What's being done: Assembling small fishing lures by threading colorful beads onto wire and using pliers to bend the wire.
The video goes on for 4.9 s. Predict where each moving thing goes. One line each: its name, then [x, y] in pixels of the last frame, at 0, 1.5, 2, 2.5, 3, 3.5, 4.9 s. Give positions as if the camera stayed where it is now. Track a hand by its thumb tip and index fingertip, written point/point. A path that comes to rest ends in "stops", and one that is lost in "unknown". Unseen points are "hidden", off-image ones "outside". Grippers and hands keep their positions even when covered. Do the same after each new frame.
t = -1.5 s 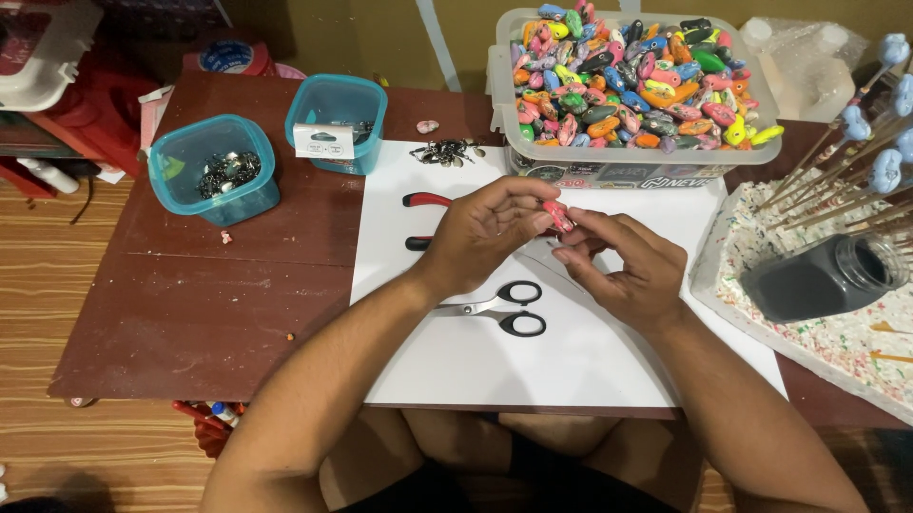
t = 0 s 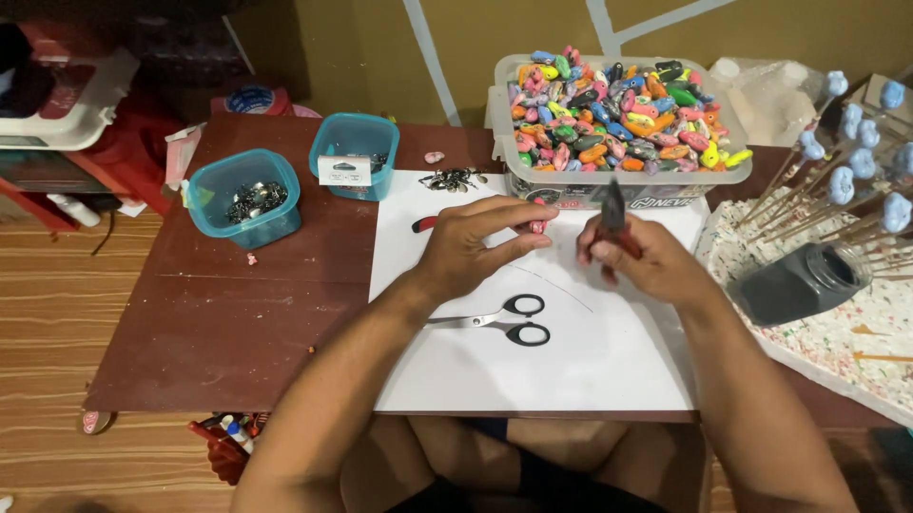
small pink lure: [538, 219] [565, 255] [531, 216] [533, 225] [547, 238] [523, 200] [556, 240]
red-handled needle-nose pliers: [613, 228] [602, 264] [590, 239] [588, 244] [591, 258] [589, 242] hidden
left hand: [544, 243]/[552, 214] [555, 279]/[569, 263] [536, 232]/[549, 200] [538, 240]/[548, 206] [545, 256]/[562, 200] [518, 213]/[531, 182] [554, 248]/[562, 230]
right hand: [598, 248]/[586, 243] [590, 278]/[603, 278] [597, 252]/[587, 237] [600, 257]/[589, 244] [595, 266]/[618, 273] [605, 259]/[612, 240] [569, 253]/[572, 235]

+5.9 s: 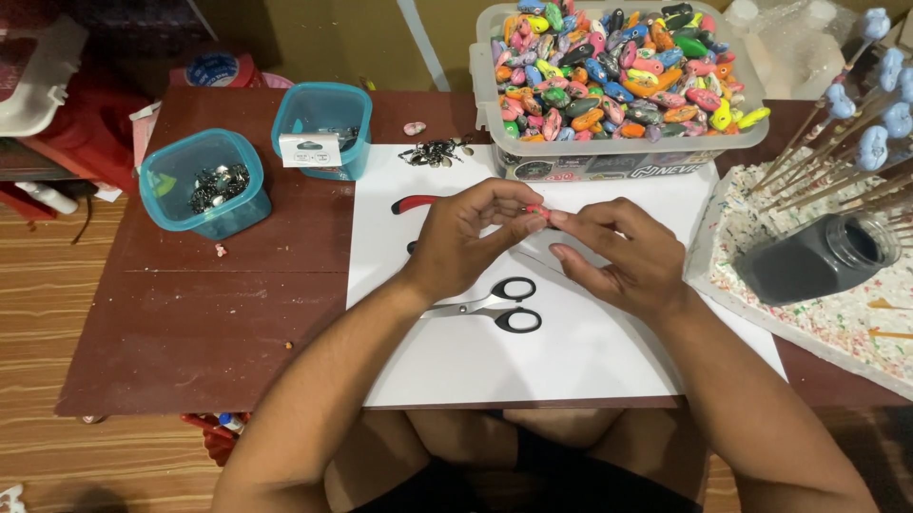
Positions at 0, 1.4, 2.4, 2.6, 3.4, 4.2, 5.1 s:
small pink lure: [535, 211] [542, 226] [533, 213] [529, 215] [416, 221] [357, 250] [357, 250]
jar of dark gray paint: [813, 259] [813, 259] [813, 259] [813, 259] [813, 259] [822, 253] [605, 302]
black-handled scissors: [482, 305] [482, 305] [482, 305] [482, 305] [482, 305] [482, 305] [438, 294]
left hand: [536, 225]/[537, 200] [536, 240]/[546, 212] [520, 218]/[537, 195] [513, 214]/[534, 190] [428, 243]/[425, 202] [530, 346]/[530, 288] [458, 314]/[446, 281]
right hand: [560, 239]/[555, 212] [558, 238]/[563, 219] [557, 242]/[554, 219] [551, 235]/[556, 207] [643, 285]/[645, 264] [789, 264]/[875, 242] [583, 325]/[631, 263]

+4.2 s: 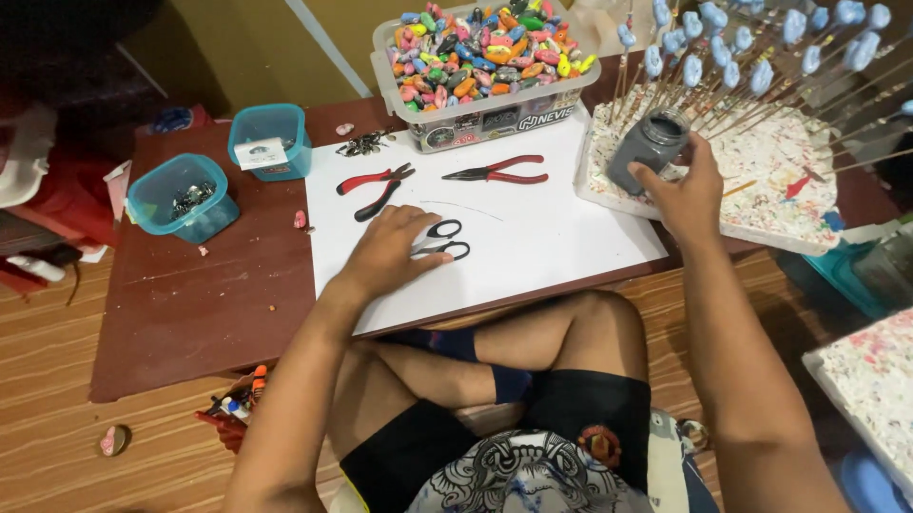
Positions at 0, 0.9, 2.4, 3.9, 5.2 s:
jar of dark gray paint: [648, 152] [483, 212] [473, 195] stops
black-handled scissors: [425, 244] [369, 240] [337, 232] stops
thin yellow paintbrush: [739, 188] [739, 188] [737, 185] outside outside
left hand: [443, 262]/[437, 221] [387, 255]/[373, 230] [525, 264]/[525, 233] outside outside
right hand: [631, 167]/[683, 137] [480, 239]/[505, 184] [738, 187]/[734, 188] outside outside

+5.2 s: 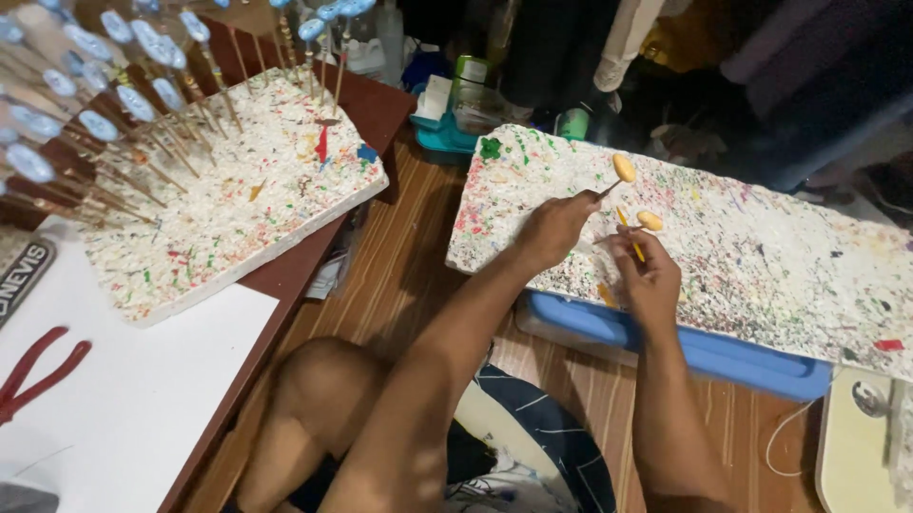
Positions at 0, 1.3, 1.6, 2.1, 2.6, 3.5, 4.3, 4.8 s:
thin yellow paintbrush: [631, 235] [220, 249] [196, 257] [195, 258] [188, 249] [247, 268] outside outside
yellow-orange lure on a stick: [623, 168] outside outside outside outside outside outside outside
yellow-orange lure on a stick: [649, 221] [185, 221] [130, 233] [116, 237] [106, 240] [62, 277] stops
left hand: [590, 207]/[598, 207] outside outside outside outside outside outside outside
right hand: [619, 248]/[621, 238] [217, 267]/[213, 265] [189, 272]/[183, 270] [191, 271]/[185, 271] [190, 262]/[182, 263] [233, 276]/[220, 270] outside outside

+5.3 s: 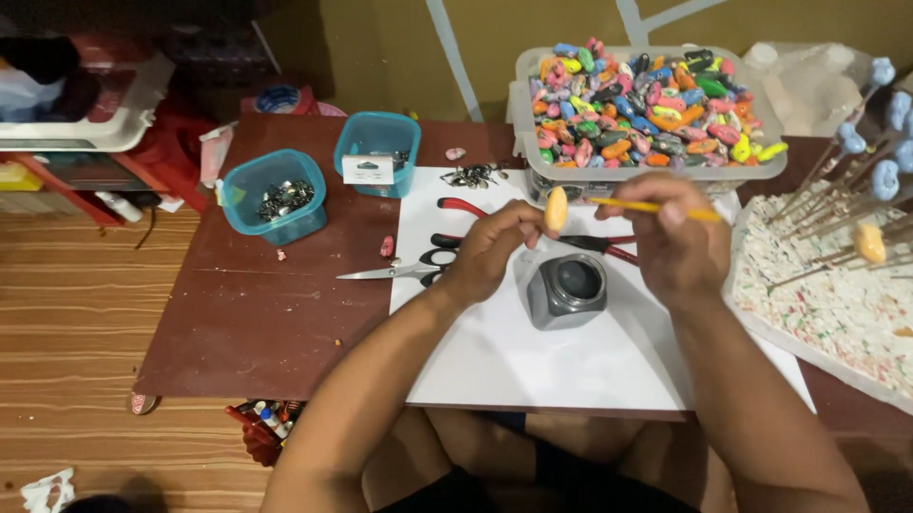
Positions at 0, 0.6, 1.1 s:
thin yellow paintbrush: [653, 208] [639, 249] [629, 252]
yellow-orange lure on a stick: [556, 209] [556, 236] [556, 239]
left hand: [529, 223]/[552, 235] [534, 241]/[554, 255] [535, 246]/[555, 259]
right hand: [673, 209]/[633, 193] [606, 246]/[596, 242] [595, 242]/[587, 240]

